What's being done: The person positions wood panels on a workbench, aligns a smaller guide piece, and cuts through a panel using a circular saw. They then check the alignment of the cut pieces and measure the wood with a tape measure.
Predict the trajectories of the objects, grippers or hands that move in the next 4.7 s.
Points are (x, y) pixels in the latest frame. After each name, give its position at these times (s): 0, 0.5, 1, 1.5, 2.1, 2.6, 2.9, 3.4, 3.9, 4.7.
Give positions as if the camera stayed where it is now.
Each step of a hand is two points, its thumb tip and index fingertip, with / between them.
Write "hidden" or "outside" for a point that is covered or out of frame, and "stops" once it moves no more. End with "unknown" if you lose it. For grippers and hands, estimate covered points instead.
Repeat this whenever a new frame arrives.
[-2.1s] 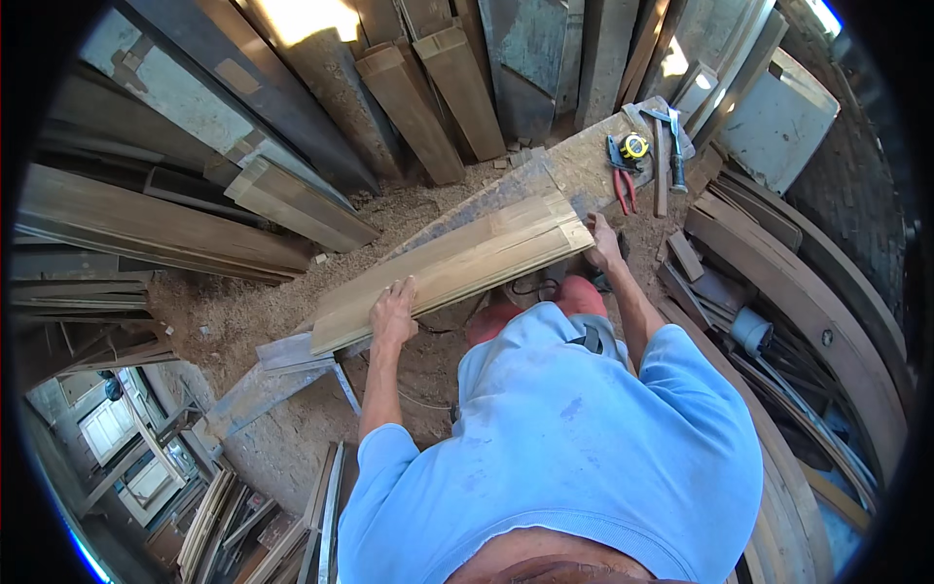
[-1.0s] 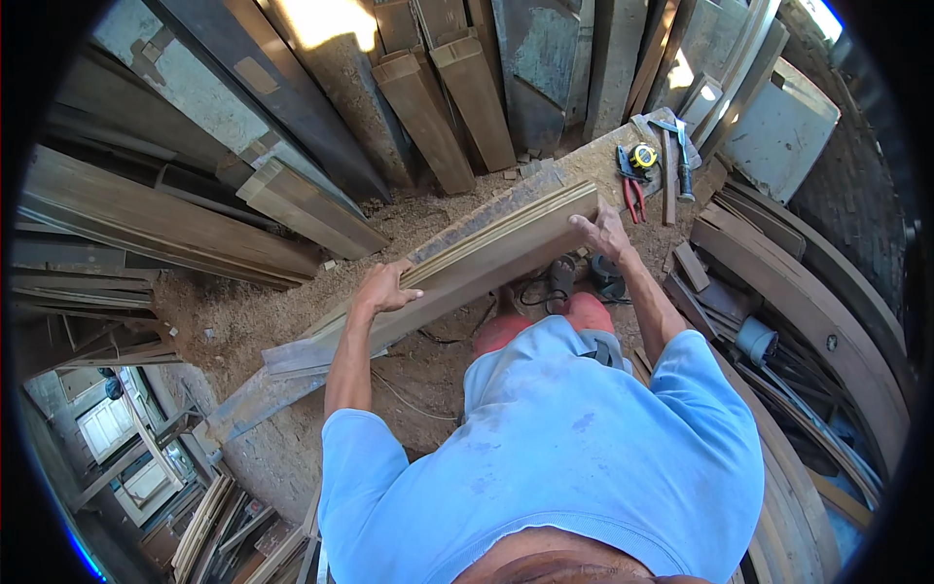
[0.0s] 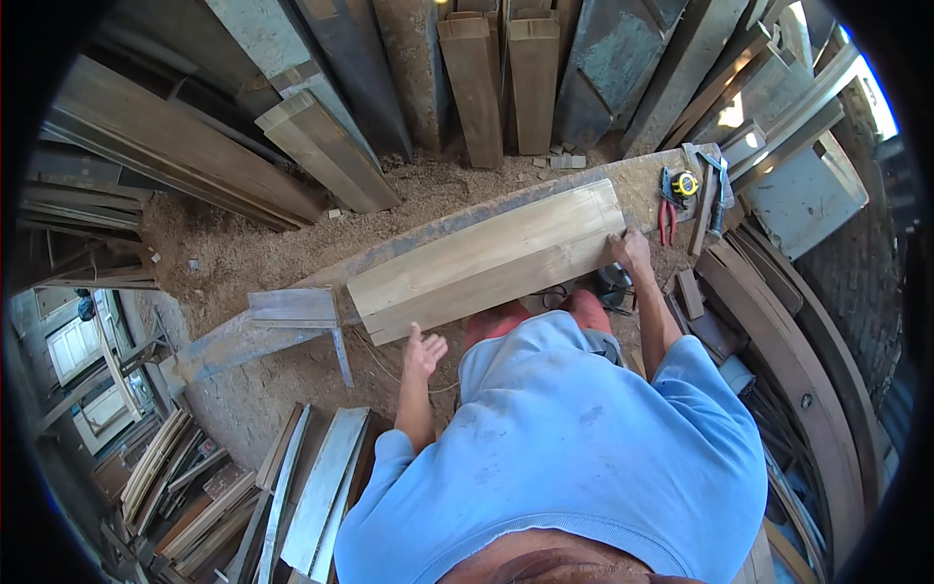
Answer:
stack of pale wood panels: (489, 260) (476, 249) (475, 239) stops
left hand: (410, 322)/(426, 333) (395, 303)/(402, 306) (530, 319)/(533, 321) (529, 301)/(534, 307) (475, 305)/(485, 316) (477, 304)/(484, 315) (481, 305)/(486, 316) (476, 307)/(481, 318) (480, 309)/(483, 320) (356, 278)/(359, 276)
right hand: (610, 235)/(625, 234) (595, 229)/(608, 230) (589, 252)/(594, 250) (547, 309)/(561, 312) (496, 314)/(514, 316) (494, 325)/(509, 330) (495, 326)/(509, 331) (489, 322)/(503, 327) (487, 323)/(501, 327) (507, 299)/(514, 308)

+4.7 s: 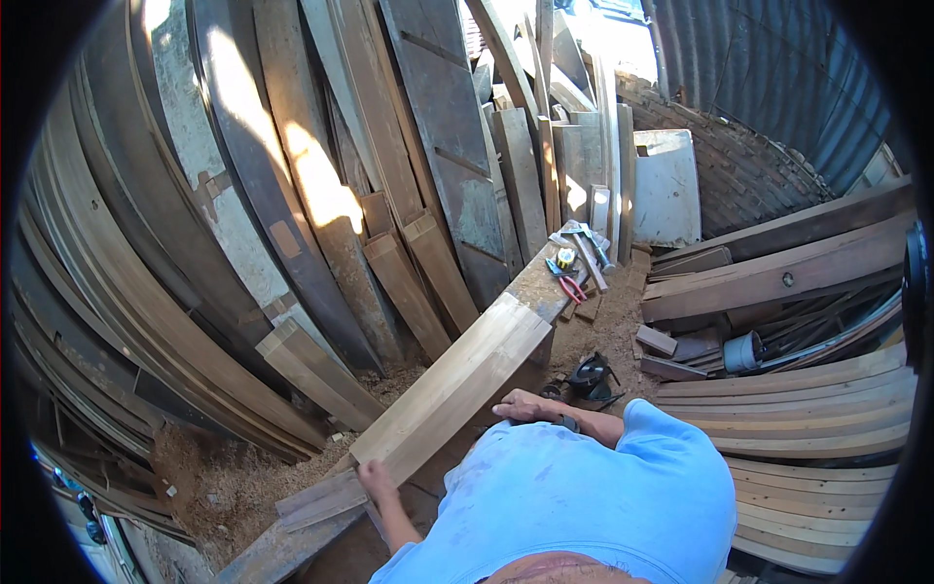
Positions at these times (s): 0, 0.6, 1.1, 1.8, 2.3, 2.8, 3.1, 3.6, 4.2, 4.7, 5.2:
wooden T-shaped saw guide: (320, 501) (320, 501) (311, 494) (472, 351) (489, 343) (484, 338) (487, 328) (488, 325) stops
left hand: (372, 458)/(375, 458) (387, 508)/(370, 518) (371, 504)/(368, 512) (496, 433)/(484, 423) (490, 415)/(482, 374) (514, 413)/(496, 371) (505, 415)/(504, 375) (506, 413)/(512, 385) stops
right hand: (496, 411)/(508, 420) (551, 398)/(560, 402) (539, 393)/(550, 398) (506, 389)/(506, 395) (534, 383)/(534, 388) (525, 380)/(523, 382) (519, 376)/(517, 378) (522, 372)/(518, 374) (524, 371)/(519, 374) (529, 371)/(525, 380) (585, 433)/(591, 446)

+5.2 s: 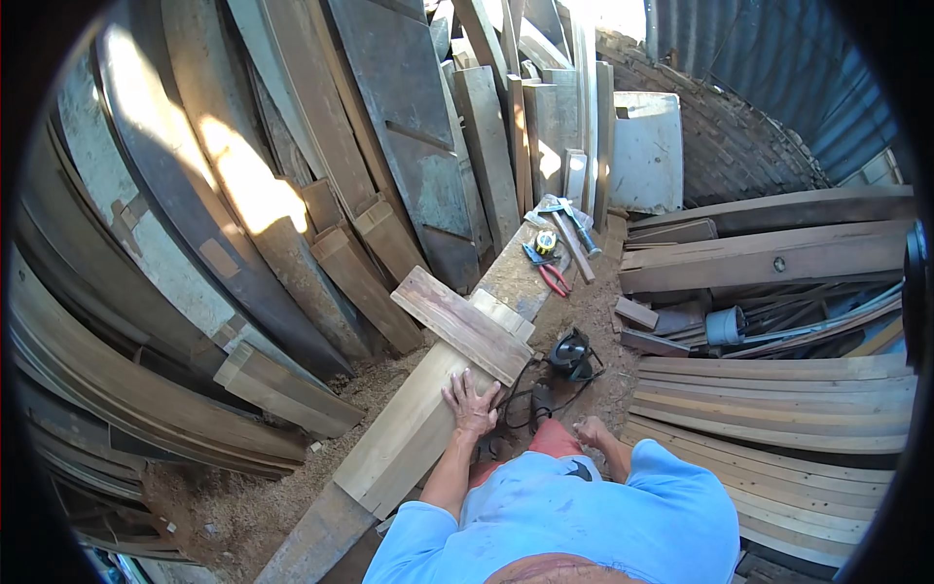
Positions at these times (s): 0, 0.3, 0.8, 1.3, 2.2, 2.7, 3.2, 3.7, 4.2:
teal circular saw: (571, 355) (571, 355) (571, 355) (571, 355) (571, 355) (573, 359) (599, 354) (613, 356) (611, 377)
left hand: (492, 414)/(497, 385) (495, 414)/(499, 384) (496, 415)/(500, 385) (484, 414)/(489, 386) (478, 430)/(481, 404) (479, 440)/(478, 427) (482, 431)/(483, 405) (480, 423)/(486, 394) (486, 418)/(489, 390)
right hand: (572, 424)/(579, 437) (540, 420)/(546, 428) (566, 425)/(570, 433) (584, 403)/(589, 408) (572, 418)/(570, 407) (567, 395)/(565, 393) (592, 365)/(597, 354) (617, 370)/(618, 362) (615, 390)/(613, 378)

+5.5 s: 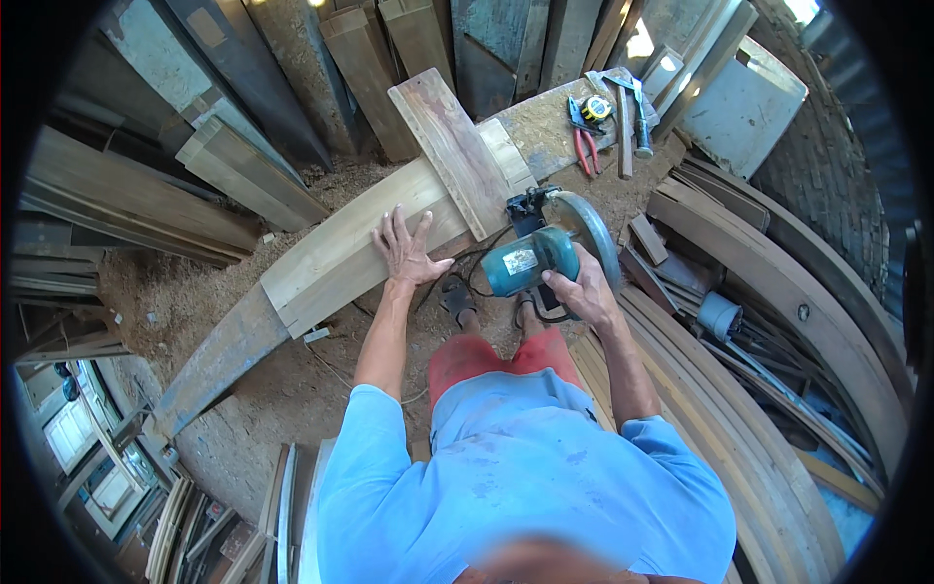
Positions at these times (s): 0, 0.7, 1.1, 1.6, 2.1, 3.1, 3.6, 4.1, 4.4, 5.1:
teal circular saw: (550, 253) (529, 247) (510, 245) (499, 233) (494, 221) (579, 258) (569, 246) (566, 249) (566, 247) (557, 244)
right hand: (548, 275)/(552, 255) (534, 272)/(535, 258) (516, 270)/(514, 254) (508, 258)/(501, 242) (499, 245)/(496, 231) (580, 284)/(580, 268) (574, 271)/(575, 257) (569, 272)/(570, 260) (570, 272)/(572, 262) (560, 273)/(560, 260)

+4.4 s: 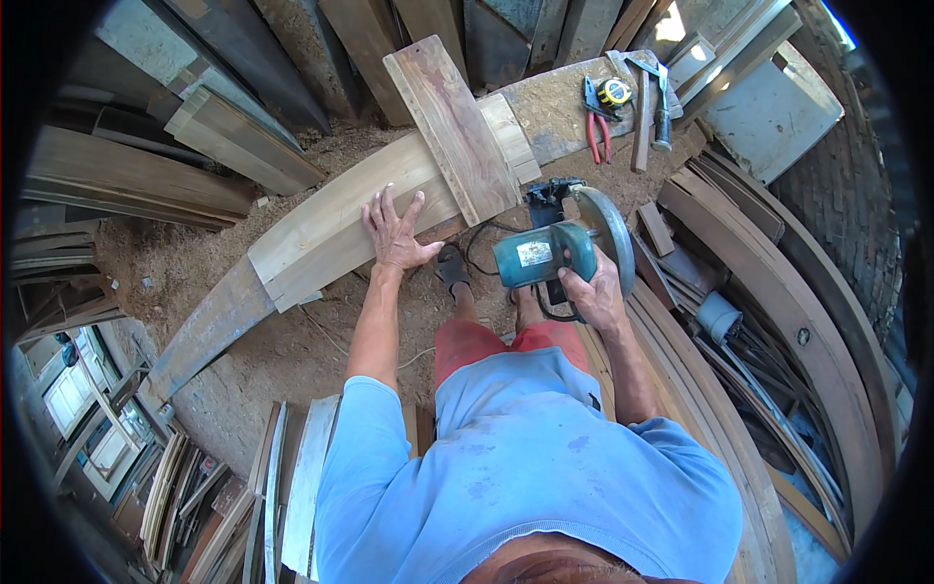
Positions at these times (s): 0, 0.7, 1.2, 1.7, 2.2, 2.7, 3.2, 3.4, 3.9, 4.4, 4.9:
teal circular saw: (563, 247) (552, 246) (503, 237) (484, 216) (469, 194) (464, 182) (455, 167) (452, 162) (442, 148) (435, 133) (430, 123)
right hand: (564, 272)/(569, 261) (553, 276)/(554, 260) (509, 269)/(506, 249) (495, 250)/(488, 230) (482, 226)/(477, 210) (475, 209)/(472, 194) (468, 193)/(467, 183) (463, 186)/(465, 177) (451, 167)/(457, 159) (445, 150)/(443, 142) (438, 137)/(438, 130)

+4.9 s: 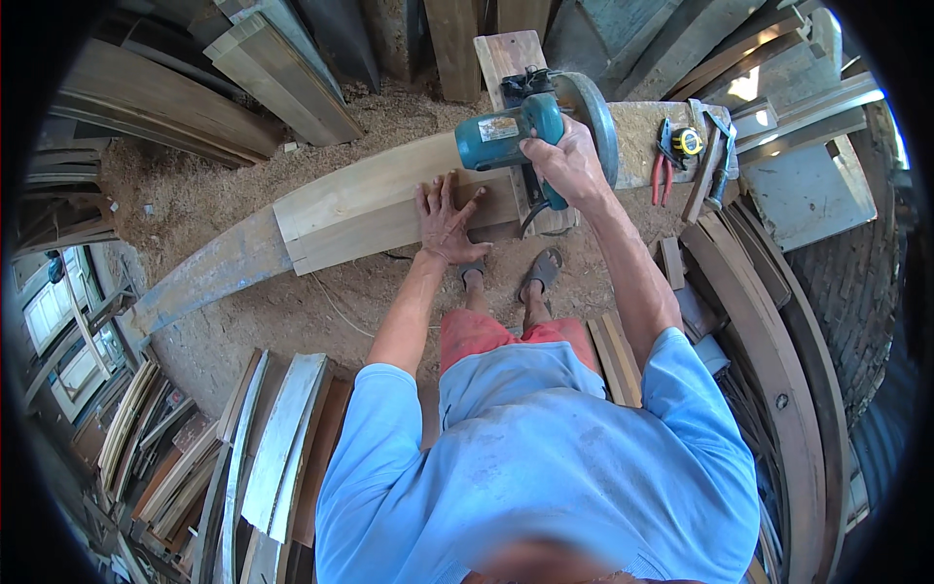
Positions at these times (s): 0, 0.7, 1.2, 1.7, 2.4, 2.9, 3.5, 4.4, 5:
teal circular saw: (534, 133) (527, 96) (631, 211) (631, 314) (626, 272) (590, 250) (589, 254) (589, 254) hidden
small pale wood offcut: hidden hidden (580, 146) (580, 146) (580, 146) (580, 146) (580, 146) (673, 288) (179, 247)
left hand: (484, 249)/(483, 191) (481, 249)/(480, 189) (472, 245)/(478, 186) (449, 242)/(469, 180) (455, 238)/(473, 184) (451, 238)/(469, 185) (454, 245)/(471, 185) (391, 254)/(402, 223) (412, 239)/(406, 205)
right hand: (528, 144)/(526, 135) (510, 99)/(520, 99) (629, 238)/(635, 206) (629, 316)/(633, 311) (608, 273)/(610, 270) (566, 258)/(567, 253) (602, 203)/(615, 195) (666, 290)/(666, 288) (310, 239)/(297, 208)

